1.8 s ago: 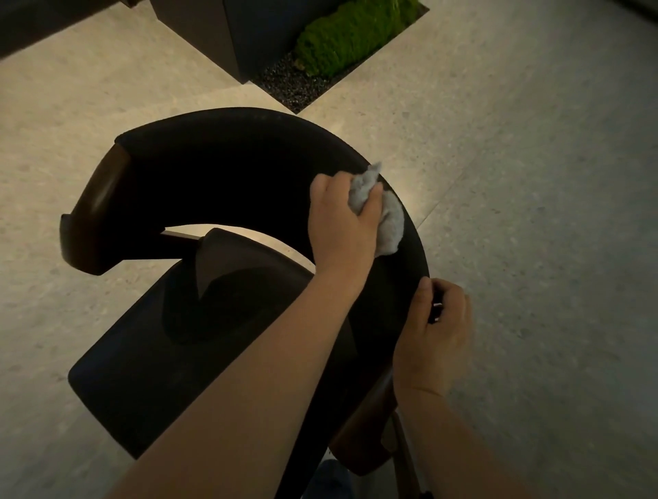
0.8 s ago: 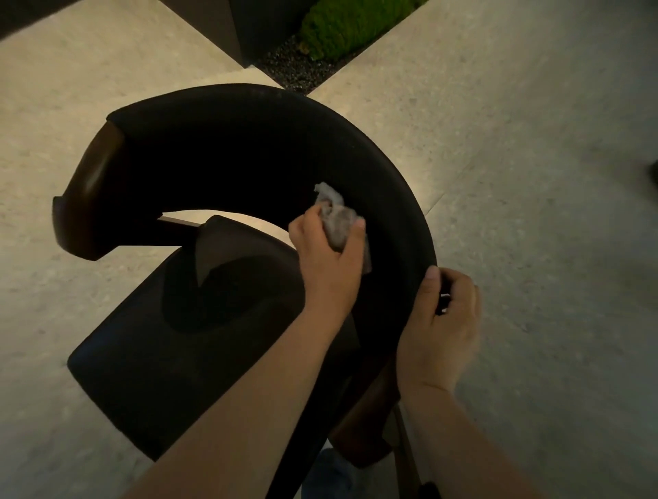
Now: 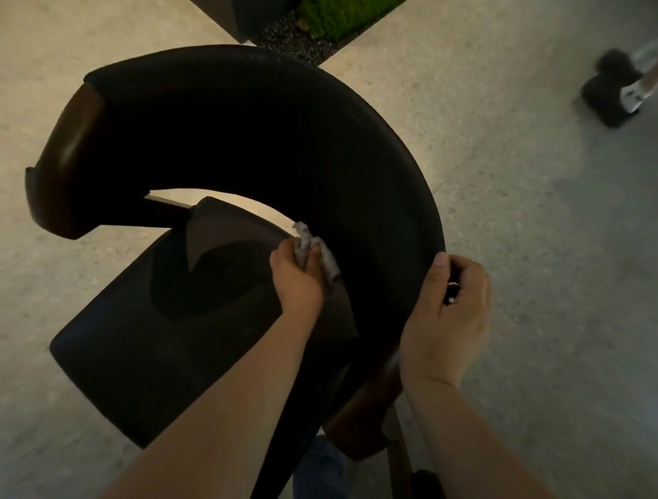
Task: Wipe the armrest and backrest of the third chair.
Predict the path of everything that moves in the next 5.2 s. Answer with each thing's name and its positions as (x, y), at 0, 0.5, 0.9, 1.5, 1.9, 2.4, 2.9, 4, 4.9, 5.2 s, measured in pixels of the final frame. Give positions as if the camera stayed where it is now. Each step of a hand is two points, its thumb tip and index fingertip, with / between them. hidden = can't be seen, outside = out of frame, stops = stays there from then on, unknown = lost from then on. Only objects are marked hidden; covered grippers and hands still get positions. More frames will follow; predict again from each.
gray cleaning cloth: (317, 255) (309, 250) (327, 199) (327, 159) (374, 121) (337, 143) (323, 174) (305, 229) (339, 143) (361, 120)
left hand: (316, 247)/(307, 244) (309, 241)/(307, 234) (326, 188)/(317, 175) (322, 140)/(307, 133) (386, 109)/(356, 99) (337, 117)/(320, 129) (314, 151)/(308, 163) (298, 219)/(289, 222) (339, 131)/(325, 125) (367, 100)/(349, 102)
right hand: (452, 262)/(437, 265) (448, 261)/(436, 263) (407, 171)/(417, 173) (430, 175)/(419, 183) (433, 174)/(416, 182) (428, 174)/(417, 181) (429, 174)/(416, 185) (429, 174)/(417, 189) (426, 175)/(420, 188) (423, 176)/(418, 187)

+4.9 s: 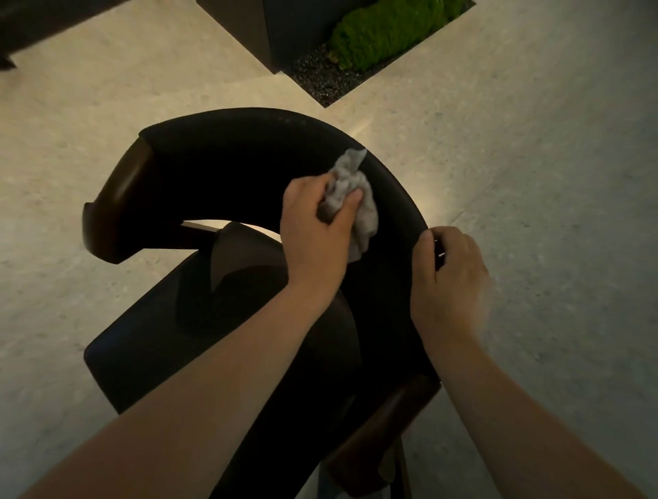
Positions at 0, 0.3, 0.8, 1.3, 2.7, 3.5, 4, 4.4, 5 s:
gray cleaning cloth: (352, 200) (373, 179) (345, 169) (336, 206) (300, 267) (352, 158) (338, 168) (317, 196) (312, 222)
left hand: (352, 189)/(340, 183) (379, 163)/(363, 163) (349, 152)/(337, 157) (336, 195)/(326, 198) (295, 254)/(291, 252) (364, 136)/(342, 143) (342, 147)/(327, 160) (315, 176)/(305, 184) (306, 209)/(301, 212)

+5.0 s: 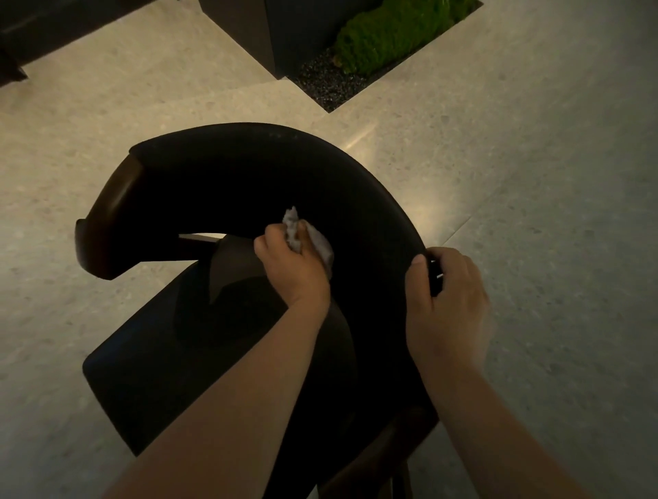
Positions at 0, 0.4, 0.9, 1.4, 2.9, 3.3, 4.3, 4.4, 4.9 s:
gray cleaning cloth: (307, 238) (308, 247) (297, 268) (279, 206) (272, 169) (284, 176) (305, 196) (305, 199) (296, 203)
left hand: (301, 224)/(296, 227) (300, 229)/(300, 231) (291, 253)/(284, 249) (268, 187)/(262, 190) (261, 146)/(252, 156) (282, 155)/(254, 160) (297, 177)/(288, 183) (296, 180)/(286, 185) (288, 184)/(280, 191)
right hand: (422, 257)/(418, 255) (415, 251)/(417, 247) (408, 253)/(413, 250) (368, 193)/(376, 194) (368, 199)/(376, 195) (364, 173)/(362, 184) (355, 160)/(347, 174) (356, 159)/(348, 173) (329, 139)/(326, 148)

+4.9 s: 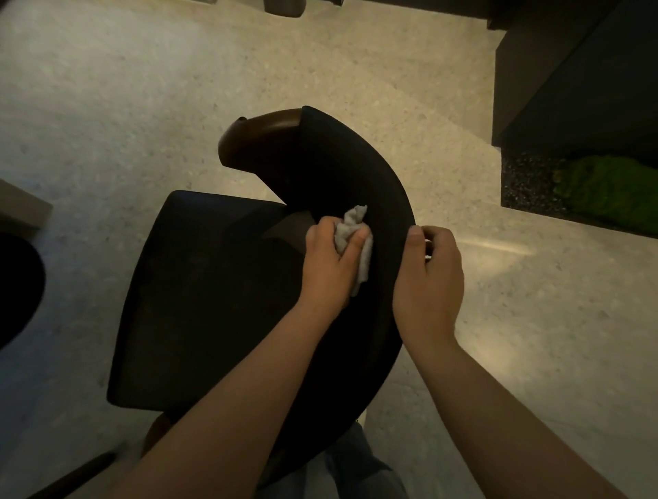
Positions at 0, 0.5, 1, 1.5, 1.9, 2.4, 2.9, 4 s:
gray cleaning cloth: (354, 243) (331, 255) (320, 263) (312, 241) (376, 169) (333, 192) (338, 203) (309, 267)
left hand: (362, 226)/(353, 224) (327, 235)/(328, 237) (318, 255)/(317, 255) (309, 233)/(311, 232) (386, 152)/(365, 144) (337, 174)/(326, 178) (339, 187)/(332, 192) (309, 257)/(311, 253)

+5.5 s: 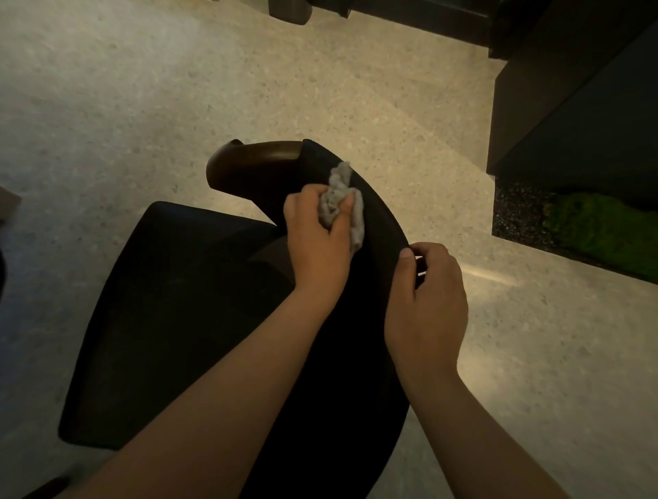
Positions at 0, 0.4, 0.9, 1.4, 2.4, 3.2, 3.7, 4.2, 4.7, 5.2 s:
gray cleaning cloth: (342, 205) (320, 239) (314, 254) (306, 272) (363, 188) (327, 214) (314, 235) (297, 268) (309, 180) (341, 171)
left hand: (346, 193)/(339, 196) (318, 228)/(312, 227) (312, 245)/(311, 244) (303, 267)/(303, 264) (374, 171)/(361, 167) (326, 203)/(325, 209) (315, 224)/(312, 226) (293, 266)/(292, 264) (310, 158)/(305, 164) (344, 152)/(330, 158)
right hand: (410, 252)/(406, 251) (409, 250)/(406, 248) (410, 250)/(406, 249) (411, 250)/(406, 250) (410, 249)/(405, 250) (410, 252)/(407, 250) (409, 251)/(406, 250) (408, 250)/(404, 250) (394, 205)/(387, 219) (389, 207)/(384, 224)

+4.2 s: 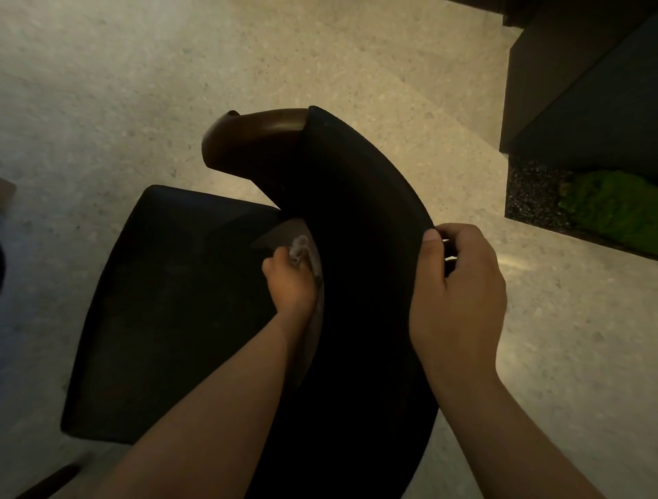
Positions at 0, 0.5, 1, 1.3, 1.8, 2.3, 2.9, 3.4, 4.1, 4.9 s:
gray cleaning cloth: (304, 255) (318, 153) (354, 144) (317, 155) (321, 159) (306, 197) (304, 244) (303, 165) (290, 171) (297, 233)
left hand: (300, 253)/(299, 250) (319, 127)/(313, 134) (357, 120)/(341, 129) (315, 134)/(309, 144) (318, 141)/(317, 152) (303, 186)/(300, 186) (309, 254)/(297, 240) (300, 142)/(298, 149) (289, 155)/(280, 160) (295, 233)/(293, 226)
right hand: (435, 233)/(428, 233) (418, 180)/(407, 198) (410, 184)/(403, 203) (409, 184)/(403, 202) (411, 184)/(403, 204) (411, 182)/(405, 198) stops

